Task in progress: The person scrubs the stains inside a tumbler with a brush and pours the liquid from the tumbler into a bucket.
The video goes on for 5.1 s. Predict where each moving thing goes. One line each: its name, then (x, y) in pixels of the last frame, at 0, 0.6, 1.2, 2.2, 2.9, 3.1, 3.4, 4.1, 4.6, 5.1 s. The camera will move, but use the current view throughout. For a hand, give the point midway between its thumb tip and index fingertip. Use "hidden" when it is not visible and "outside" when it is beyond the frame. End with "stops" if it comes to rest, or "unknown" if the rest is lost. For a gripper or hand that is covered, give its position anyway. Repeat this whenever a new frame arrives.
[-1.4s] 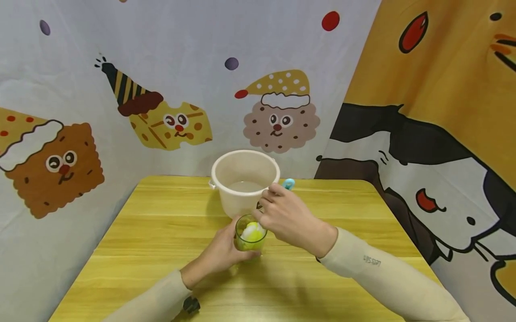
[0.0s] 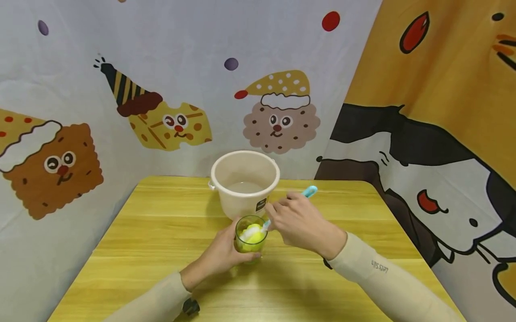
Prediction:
yellow sponge brush with teal handle: (277, 216) (277, 222) (275, 220) (267, 216) (264, 215) (261, 214) (257, 214) (260, 211) stops
right hand: (274, 223) (273, 226) (274, 215) (267, 215) (262, 217) (260, 218) (259, 215) (267, 219) stops

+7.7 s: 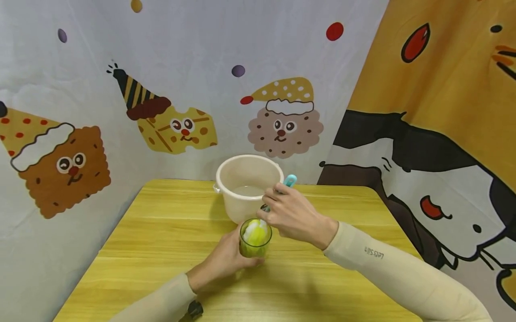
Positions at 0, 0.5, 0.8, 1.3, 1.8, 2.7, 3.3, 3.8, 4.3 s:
right hand: (273, 212) (272, 213) (270, 216) (270, 218) (269, 219) (267, 223) (269, 225) (268, 222) (270, 218)

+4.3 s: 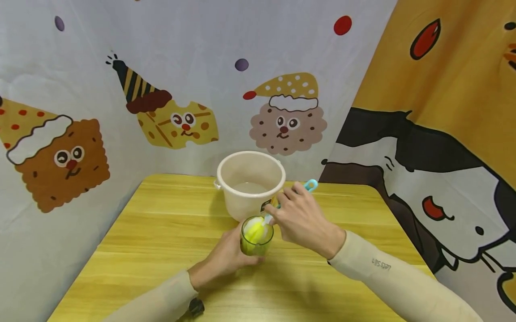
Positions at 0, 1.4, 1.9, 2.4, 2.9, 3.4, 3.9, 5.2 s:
yellow sponge brush with teal handle: (277, 212) (269, 212) (270, 211) (271, 211) (275, 211) (279, 213) (281, 214) (288, 211)
right hand: (272, 216) (272, 209) (273, 212) (273, 219) (277, 219) (276, 220) (277, 222) (285, 216)

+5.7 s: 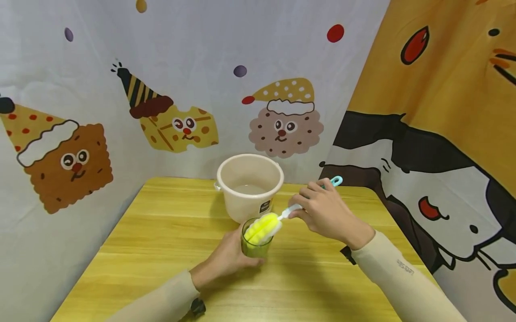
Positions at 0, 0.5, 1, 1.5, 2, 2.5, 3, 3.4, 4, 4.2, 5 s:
yellow sponge brush with teal handle: (293, 209) (297, 211) (299, 215) (305, 215) (313, 217) (322, 220) (323, 225) (320, 229) (318, 236) stops
right hand: (292, 213) (299, 215) (300, 220) (308, 221) (316, 222) (324, 223) (327, 231) (324, 236) (325, 240) (325, 242) (326, 232)

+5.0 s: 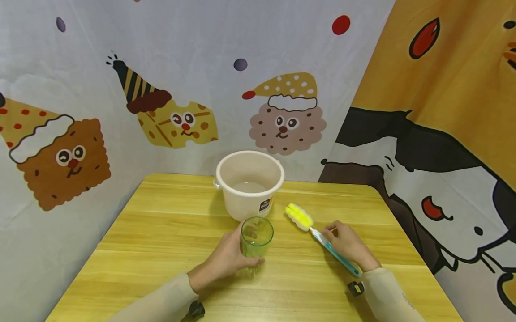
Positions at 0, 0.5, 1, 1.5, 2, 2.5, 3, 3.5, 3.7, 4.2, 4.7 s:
right hand: (327, 231) (321, 224) (313, 216) (303, 198) (294, 181) (285, 171) (273, 166) (267, 165) stops

